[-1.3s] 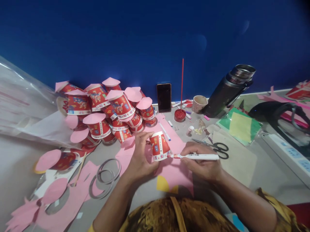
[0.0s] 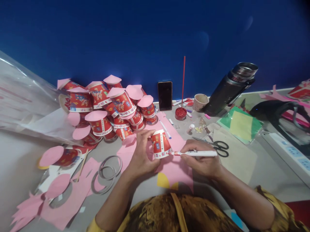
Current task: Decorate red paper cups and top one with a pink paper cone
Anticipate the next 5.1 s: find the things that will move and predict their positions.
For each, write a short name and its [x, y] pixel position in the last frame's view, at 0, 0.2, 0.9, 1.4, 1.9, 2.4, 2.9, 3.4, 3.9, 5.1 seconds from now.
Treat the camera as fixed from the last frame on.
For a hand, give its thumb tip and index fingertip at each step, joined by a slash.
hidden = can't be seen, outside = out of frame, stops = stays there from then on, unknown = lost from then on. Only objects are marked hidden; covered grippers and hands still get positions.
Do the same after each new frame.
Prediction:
red printed paper cup: [161, 144] [160, 145] [161, 148] [161, 148] [161, 148] [164, 151] [165, 153] [156, 143] [157, 145] [159, 145]
white marker with red tip: [195, 153] [196, 153] [192, 157] [191, 157] [192, 156] [180, 145] [180, 145] [194, 157] stops
left hand: [158, 155]/[156, 133] [159, 155]/[156, 132] [170, 159]/[161, 133] [169, 159]/[161, 133] [169, 159]/[162, 133] [174, 168]/[164, 133] [164, 169]/[157, 136] [156, 153]/[149, 132] [162, 154]/[152, 133] [161, 155]/[153, 134]
right hand: [182, 153]/[182, 156] [183, 152]/[182, 155] [177, 158]/[178, 160] [176, 158]/[178, 161] [179, 156]/[179, 159] [171, 170]/[170, 135] [173, 173]/[171, 134] [185, 157]/[177, 156] [181, 156]/[181, 159] [182, 154]/[182, 158]

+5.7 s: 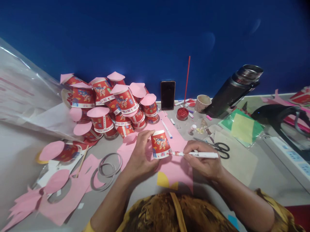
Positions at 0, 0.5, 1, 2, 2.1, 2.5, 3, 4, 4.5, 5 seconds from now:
red printed paper cup: [161, 144] [161, 145] [161, 146] [161, 150] [161, 150] [161, 150] [162, 151] [162, 150] [155, 137] [159, 142]
white marker with red tip: [196, 154] [195, 155] [194, 155] [192, 161] [192, 161] [191, 161] [191, 162] [191, 158] [188, 145] [184, 140]
left hand: [160, 154]/[155, 132] [160, 155]/[156, 133] [160, 156]/[158, 133] [164, 160]/[161, 135] [165, 161]/[161, 135] [167, 161]/[162, 136] [168, 162]/[163, 136] [168, 160]/[162, 135] [156, 144]/[152, 130] [163, 150]/[160, 134]
right hand: [185, 153]/[185, 157] [185, 153]/[184, 157] [185, 154]/[184, 158] [182, 160]/[181, 164] [181, 160]/[181, 164] [181, 159]/[181, 164] [180, 160]/[180, 165] [182, 158]/[182, 161] [182, 146]/[178, 142] [182, 141]/[176, 135]

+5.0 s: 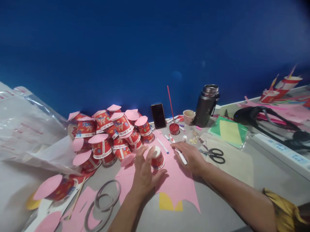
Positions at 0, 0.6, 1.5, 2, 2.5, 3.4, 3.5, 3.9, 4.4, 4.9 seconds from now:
red printed paper cup: [157, 158] [156, 158] [156, 158] [156, 158] [156, 158] [152, 153] [149, 151] [155, 153] [164, 155] [163, 162]
white marker with red tip: [179, 151] [203, 116] [186, 126] [187, 128] [185, 126] [188, 128] stops
left hand: [162, 166]/[155, 147] [198, 203]/[204, 199] unknown
right hand: [176, 152]/[170, 147] [195, 115]/[195, 118] [190, 131]/[187, 130] [188, 132]/[188, 127] [193, 126]/[191, 126] [193, 126]/[191, 126] [193, 127]/[191, 127] [191, 125]/[189, 124] [168, 171]/[166, 135] [167, 173]/[165, 141]

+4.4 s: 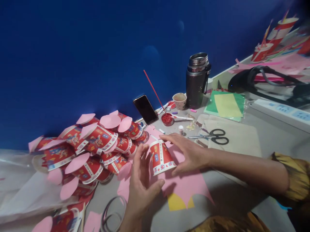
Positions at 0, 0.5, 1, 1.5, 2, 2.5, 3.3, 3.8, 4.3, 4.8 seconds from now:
red printed paper cup: [161, 158] [163, 165] [163, 162] [163, 163] [163, 162] [147, 155] [148, 162] [154, 157] [162, 161] [155, 160]
left hand: [161, 174]/[141, 146] [159, 178]/[152, 152] [165, 178]/[149, 148] [164, 176]/[150, 150] [163, 177]/[151, 149] [151, 164]/[134, 149] [143, 179]/[143, 151] [156, 170]/[139, 149] [163, 177]/[151, 148] [156, 173]/[143, 149]
right hand: [170, 176]/[157, 136] [170, 179]/[157, 146] [171, 175]/[158, 142] [171, 171]/[158, 142] [172, 171]/[158, 145] [173, 169]/[174, 166] [177, 169]/[175, 168] [178, 171]/[164, 157] [175, 172]/[160, 147] [174, 163]/[161, 142]

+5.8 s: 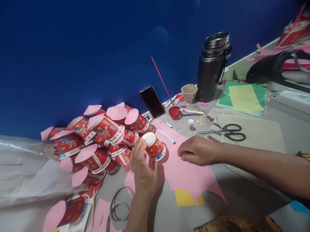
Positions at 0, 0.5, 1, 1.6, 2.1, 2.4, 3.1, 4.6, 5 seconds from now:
red printed paper cup: [155, 147] [157, 152] [157, 152] [150, 151] [152, 152] [166, 155] [173, 162] [164, 155] [160, 154]
left hand: [155, 156]/[146, 143] [160, 162]/[144, 147] [163, 170]/[165, 160] [158, 155]/[141, 143] [155, 163]/[133, 148] [169, 170]/[150, 146] [174, 180]/[156, 147] [165, 167]/[149, 145] [162, 161]/[145, 144]
right hand: [183, 155]/[181, 160] [183, 157]/[181, 161] [181, 163]/[186, 163] [182, 160]/[186, 164] [183, 159]/[184, 163] [184, 176]/[165, 138] [184, 180]/[167, 140] [191, 121]/[188, 120] [196, 100]/[195, 104]

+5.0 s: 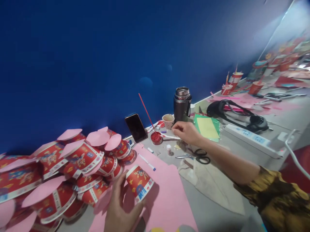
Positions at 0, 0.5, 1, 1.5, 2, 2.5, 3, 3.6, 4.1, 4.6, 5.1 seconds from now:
red printed paper cup: [139, 183] [137, 182] [135, 182] [135, 181] [140, 188] [147, 192] [146, 195] [146, 196] stops
white marker with blue end: [147, 162] [147, 162] [146, 152] [162, 124] [147, 158] [148, 178] [139, 185] [141, 182] [140, 182] stops
left hand: [141, 191]/[125, 173] [140, 192]/[122, 173] [137, 189]/[119, 174] [136, 190]/[118, 175] [140, 200]/[127, 174] [146, 214]/[137, 176] [147, 215]/[138, 178] [146, 218]/[137, 179] stops
right hand: [173, 129]/[173, 132] [171, 140]/[173, 143] [144, 172]/[141, 165] [159, 129]/[155, 128] [156, 156]/[153, 158] [157, 172]/[155, 175] [153, 175]/[151, 182] [153, 175]/[152, 180] [152, 176]/[150, 182] stops

